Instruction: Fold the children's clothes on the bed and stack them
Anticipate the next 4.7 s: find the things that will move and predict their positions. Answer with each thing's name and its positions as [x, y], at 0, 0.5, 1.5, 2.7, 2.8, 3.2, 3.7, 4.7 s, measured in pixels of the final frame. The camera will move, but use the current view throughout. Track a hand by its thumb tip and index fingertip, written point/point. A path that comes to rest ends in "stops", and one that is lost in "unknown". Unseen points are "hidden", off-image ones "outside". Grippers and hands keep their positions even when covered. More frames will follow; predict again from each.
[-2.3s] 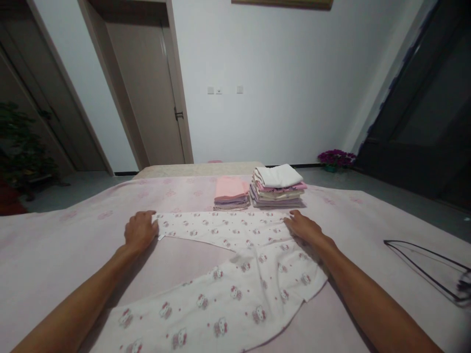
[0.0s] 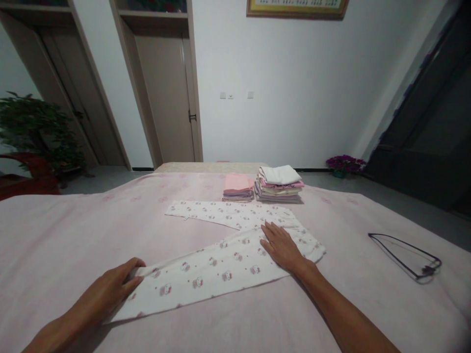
white printed children's pants: [230, 250] [234, 246] [237, 245] [233, 247] [234, 245] [234, 243] [231, 245] [225, 267]
left hand: [142, 273]/[145, 268] [220, 238]/[222, 240] [232, 226]/[231, 222] [169, 209]/[168, 208] [172, 206]/[172, 206] [172, 206]/[171, 199] [170, 206]/[170, 207] [123, 299]/[116, 307]
right hand: [262, 241]/[262, 227] [263, 248]/[257, 246] [283, 234]/[285, 223] [285, 226]/[285, 224] [288, 219]/[287, 222] [287, 210]/[286, 204] [290, 208]/[287, 207] [318, 242]/[316, 243]

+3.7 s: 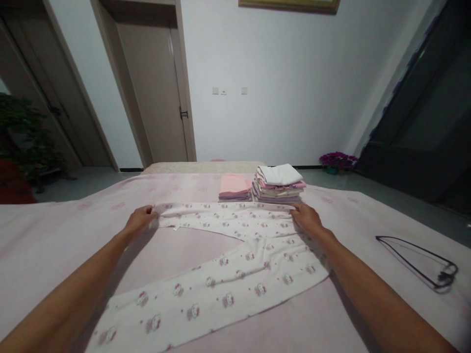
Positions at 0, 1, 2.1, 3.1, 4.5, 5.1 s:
white printed children's pants: [230, 257] [223, 291] [220, 248] [218, 244] [220, 249] [224, 249]
left hand: [157, 214]/[157, 215] outside [129, 246]/[126, 239] [225, 263]/[225, 267] [224, 221]/[223, 220] [242, 218]/[233, 230]
right hand: [293, 211]/[289, 210] [328, 251]/[326, 253] [293, 226]/[296, 222] [296, 232]/[298, 231] [272, 246]/[272, 228] [272, 246]/[271, 229]

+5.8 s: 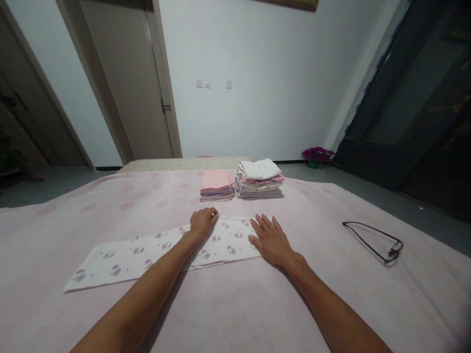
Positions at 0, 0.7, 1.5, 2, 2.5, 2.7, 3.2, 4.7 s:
white printed children's pants: [205, 245] [197, 243] [191, 246] [191, 245] [189, 246] stops
left hand: [217, 216]/[217, 216] [215, 247]/[222, 230] [110, 244]/[98, 243] [102, 244]/[96, 248] [89, 247]/[85, 252] [92, 248]/[92, 246] [100, 246]/[96, 248] [97, 245]/[93, 251]

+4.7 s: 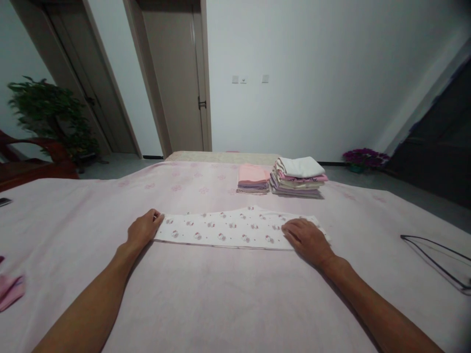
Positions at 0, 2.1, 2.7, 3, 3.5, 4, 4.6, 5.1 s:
left hand: [163, 215]/[159, 219] [155, 220]/[153, 224] [199, 224]/[202, 213] [199, 236]/[202, 219] [171, 228]/[172, 215] [159, 219]/[153, 223] [167, 218]/[161, 221] [165, 217]/[155, 220]
right hand: [286, 232]/[282, 229] [251, 244]/[250, 248] [274, 223]/[272, 212] [285, 226]/[287, 214] [288, 225]/[292, 214] stops

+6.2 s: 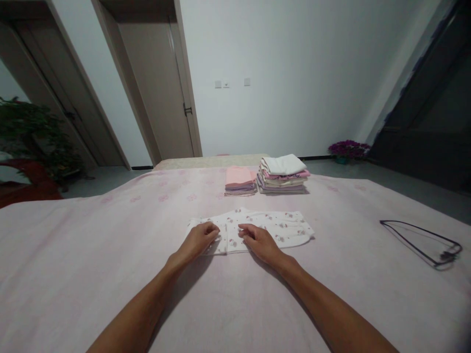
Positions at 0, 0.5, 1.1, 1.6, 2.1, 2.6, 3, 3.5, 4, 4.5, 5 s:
left hand: [219, 233]/[218, 237] [220, 251]/[223, 245] [214, 243]/[216, 241] [209, 238]/[213, 235] [213, 233]/[214, 232] [214, 230]/[210, 232] [212, 230]/[211, 233] [211, 229]/[209, 232] [212, 228]/[209, 231] [216, 230]/[209, 230] [212, 229]/[207, 230]
right hand: [246, 238]/[238, 227] [246, 239]/[237, 230] [232, 224]/[227, 225] [223, 229]/[219, 222] [216, 228]/[216, 221] [212, 229]/[214, 227] [212, 228]/[213, 226] [214, 227]/[215, 223] [214, 227]/[215, 224] [211, 232]/[213, 223] [214, 231]/[214, 222]

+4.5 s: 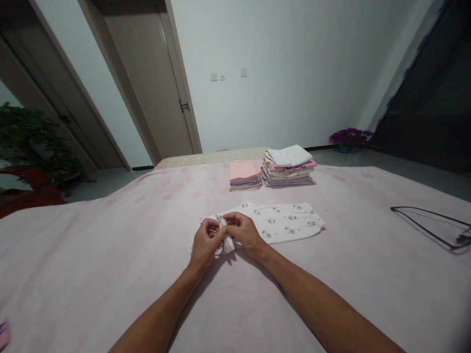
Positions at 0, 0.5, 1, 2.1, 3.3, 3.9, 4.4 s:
white printed children's pants: [258, 224] [257, 224] [258, 223] [258, 222] [272, 225] stops
left hand: [227, 227]/[219, 227] [222, 226]/[217, 227] [222, 223]/[221, 226] [212, 227]/[216, 221] [244, 255]/[251, 240] [242, 253]/[248, 247] [235, 211]/[231, 215]
right hand: [222, 229]/[222, 219] [225, 228]/[223, 219] [225, 220]/[223, 217] [269, 200]/[265, 188] [310, 214]/[305, 201] [311, 219]/[304, 208] [302, 212]/[312, 205]

